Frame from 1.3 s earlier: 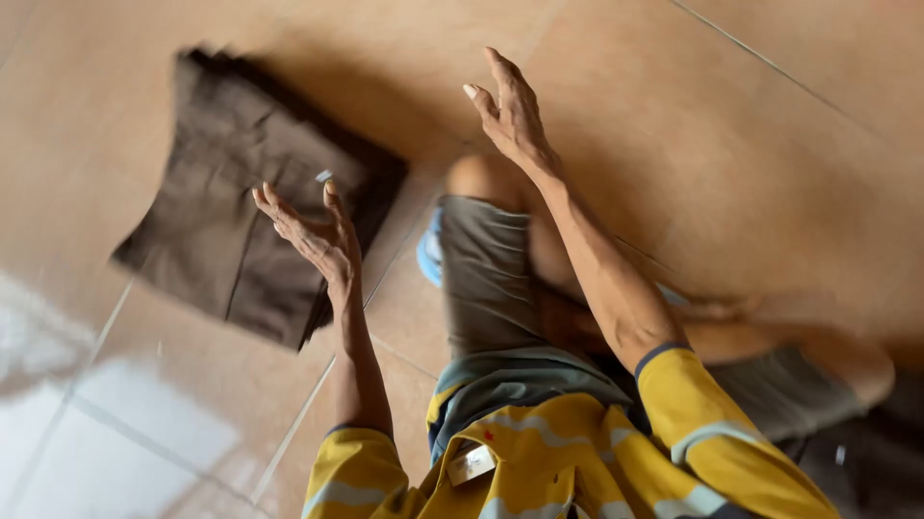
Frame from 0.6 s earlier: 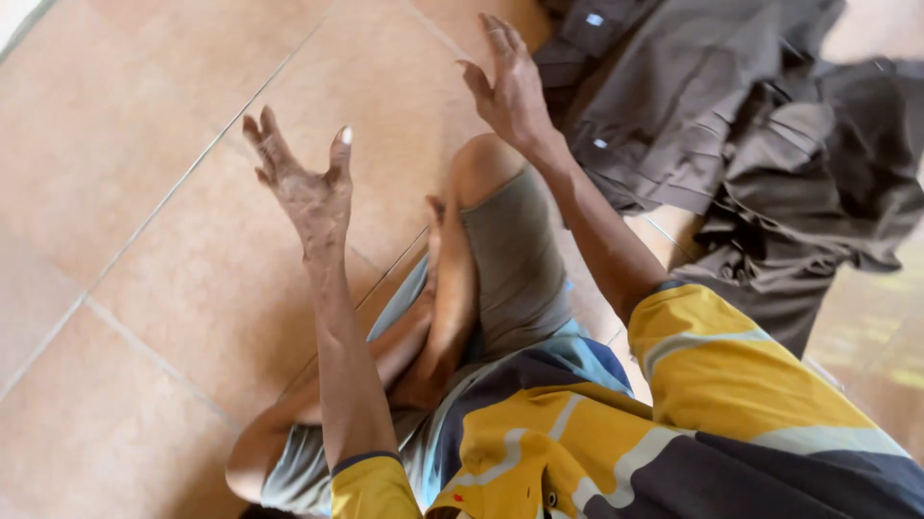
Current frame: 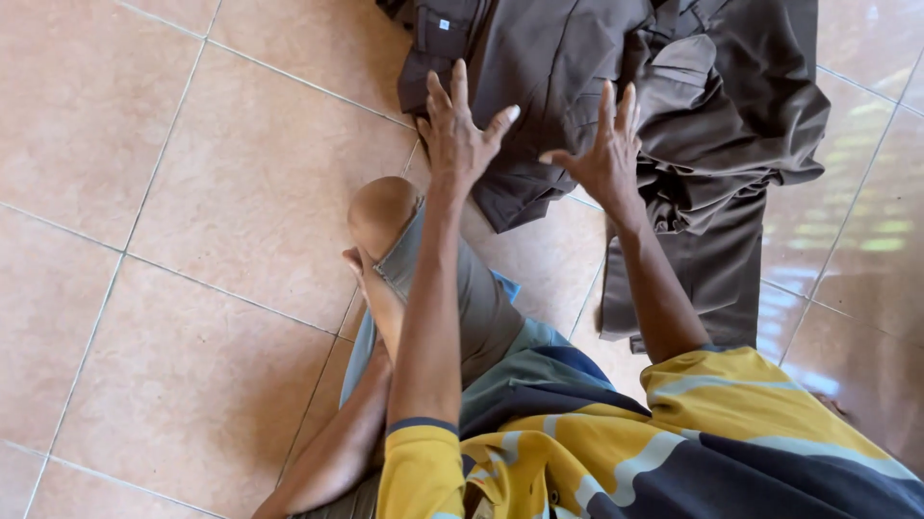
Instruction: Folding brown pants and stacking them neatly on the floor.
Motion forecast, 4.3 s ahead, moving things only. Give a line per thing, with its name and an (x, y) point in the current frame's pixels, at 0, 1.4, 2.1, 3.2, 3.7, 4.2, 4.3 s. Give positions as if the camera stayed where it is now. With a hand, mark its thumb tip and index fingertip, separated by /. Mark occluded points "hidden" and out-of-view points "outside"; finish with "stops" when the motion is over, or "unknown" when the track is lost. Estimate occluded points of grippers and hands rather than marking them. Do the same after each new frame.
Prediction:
brown pants: (527, 72) (479, 70) (182, 211) (139, 396) (215, 341) (236, 311) (225, 318)
left hand: (514, 106)/(458, 63) (382, 111)/(356, 99) (109, 305)/(106, 309) outside (235, 334)/(191, 345) (296, 353)/(256, 359) (272, 353)/(236, 366)
right hand: (541, 158)/(609, 83) (432, 169)/(421, 130) (225, 272)/(154, 248) (137, 378)/(139, 381) (301, 342)/(306, 331) (311, 295)/(281, 286) (293, 289)/(281, 279)

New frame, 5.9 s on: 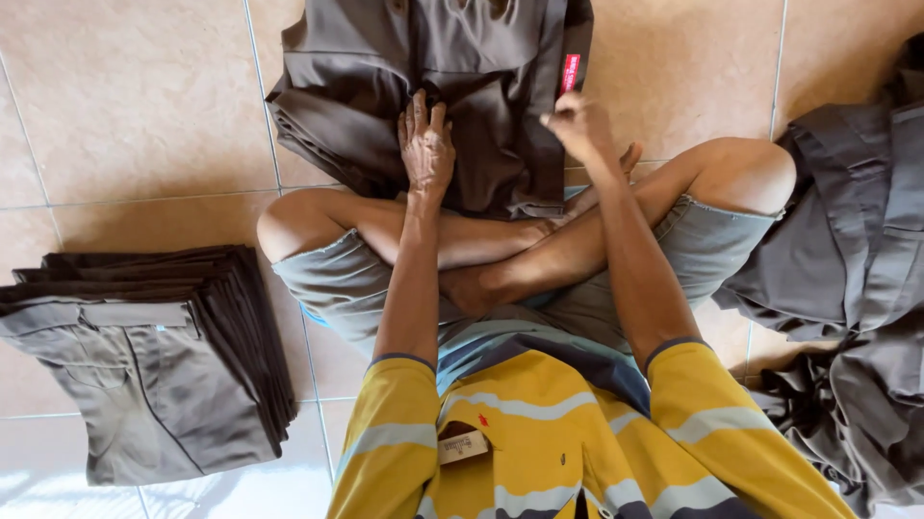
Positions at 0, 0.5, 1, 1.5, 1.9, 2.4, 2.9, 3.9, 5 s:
brown pants: (440, 87) (434, 99) (418, 103) (432, 105) (444, 102) (420, 32) (458, 84) (414, 82) (429, 92)
left hand: (448, 126)/(441, 109) (509, 155)/(491, 137) (439, 116)/(442, 141) (519, 206)/(488, 214) (418, 94)/(348, 43) (328, 39)/(302, 18) (432, 171)/(413, 158) (502, 118)/(489, 127) (534, 154)/(527, 114)
right hand: (547, 121)/(555, 115) (548, 94)/(546, 71) (511, 158)/(522, 130) (543, 111)/(556, 87) (547, 84)/(561, 97) (609, 32)/outside (601, 90)/(607, 108) (514, 103)/(515, 68) (553, 136)/(529, 121)

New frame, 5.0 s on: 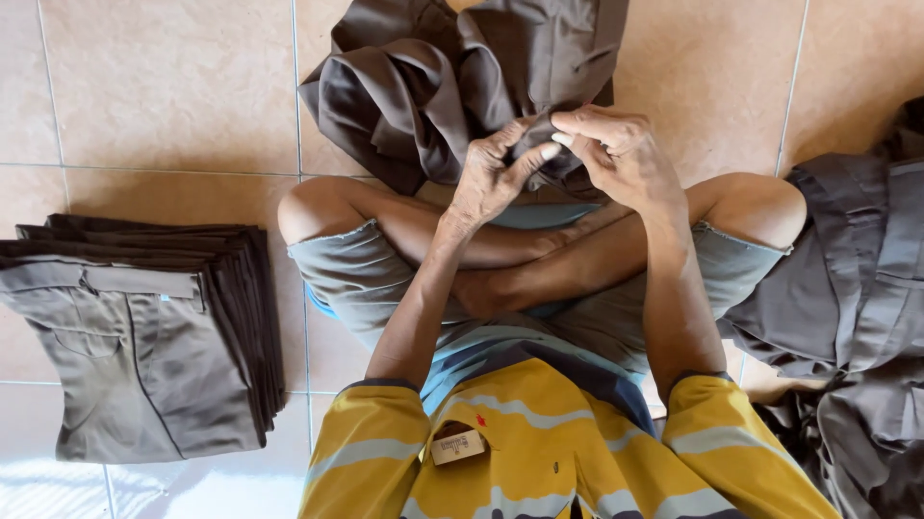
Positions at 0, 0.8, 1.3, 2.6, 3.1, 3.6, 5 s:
brown pants: (462, 87) (434, 98) (456, 112) (439, 109) (443, 80) (496, 53) (515, 76)
left hand: (555, 156)/(553, 117) (344, 106)/(352, 106) (560, 84)/(557, 83) (483, 81)/(456, 60) (539, 61)/(527, 32) (312, 79)/(301, 85) (303, 106)/(297, 114)
right hand: (574, 141)/(554, 124) (576, 134)/(552, 105) (613, 101)/(605, 123) (497, 217)/(482, 191) (442, 144)/(437, 123) (558, 141)/(563, 97) (541, 114)/(537, 109)

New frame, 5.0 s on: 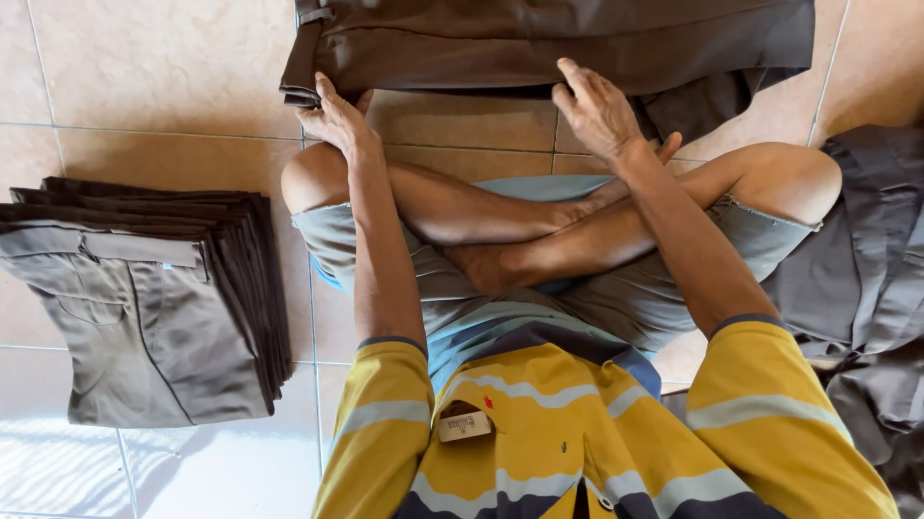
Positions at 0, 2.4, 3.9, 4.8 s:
brown pants: (541, 50) (504, 33) (435, 14) (443, 14)
left hand: (315, 79)/(309, 86) (364, 96)/(359, 71) (422, 103)/(422, 101) (450, 107)/(409, 53)
right hand: (566, 92)/(563, 87) (591, 93)/(588, 94) (626, 60)/(646, 49) (558, 41)/outside

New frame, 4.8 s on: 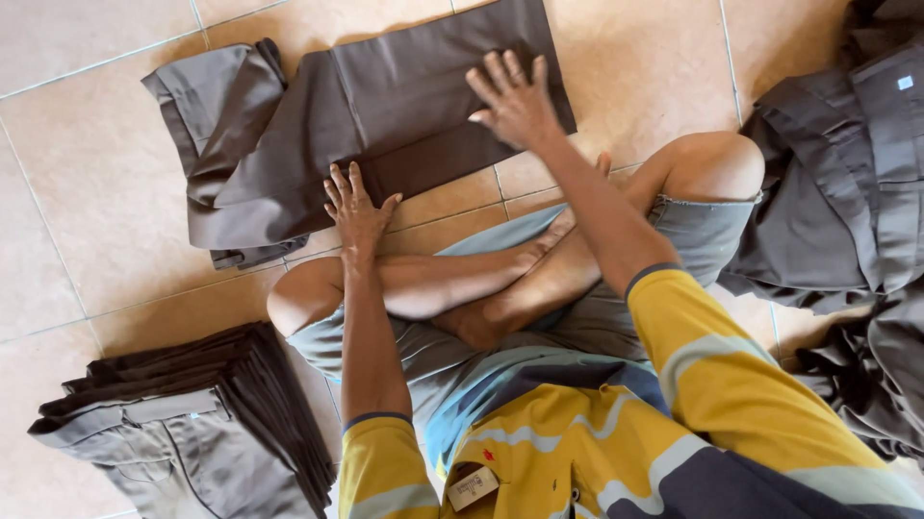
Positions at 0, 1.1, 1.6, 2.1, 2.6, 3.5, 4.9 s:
brown pants: (368, 127) (374, 123) (381, 128) (360, 142) (385, 127) (344, 143) (394, 119)
left hand: (401, 196)/(352, 164) (401, 193)/(353, 161) (399, 195)/(364, 169) (396, 201)/(366, 175) (399, 200)/(384, 178) (390, 205)/(361, 170) (472, 142)/(455, 146)
right hand: (472, 116)/(473, 72) (553, 87)/(562, 86) (588, 68)/(596, 61) (522, 107)/(536, 106) (588, 80)/(615, 64) (403, 146)/(391, 132) (553, 102)/(559, 80)

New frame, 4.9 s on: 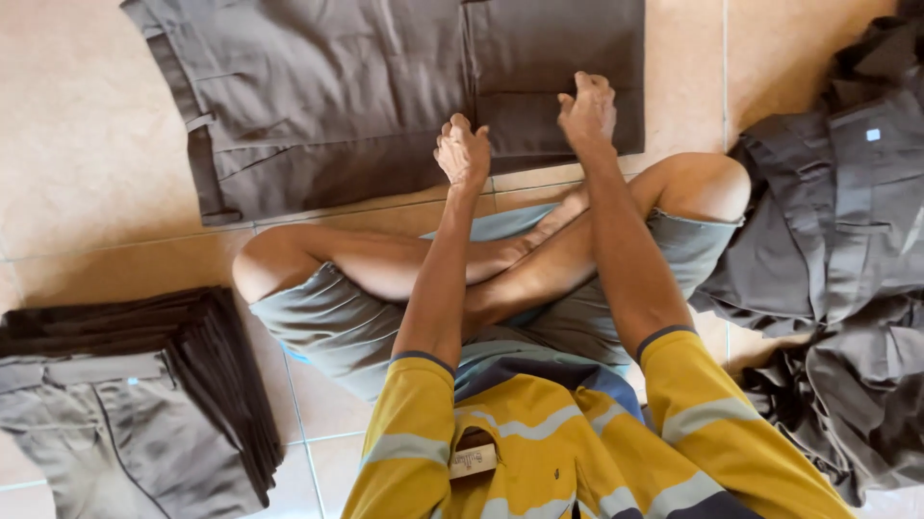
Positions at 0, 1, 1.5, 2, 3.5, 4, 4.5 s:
brown pants: (404, 94) (395, 102) (395, 109) (396, 112) (347, 96) (374, 88) (407, 96)
left hand: (483, 128)/(465, 130) (404, 155)/(397, 153) (407, 163)/(400, 167) (407, 155)/(397, 164) (428, 171)/(431, 152) (433, 161)/(437, 165) (319, 151)/(311, 158)
right hand: (567, 99)/(576, 77) (597, 81)/(608, 85) (601, 80)/(612, 82) (597, 80)/(613, 81) (370, 86)/(386, 69) (471, 85)/(495, 77) (511, 87)/(525, 89)

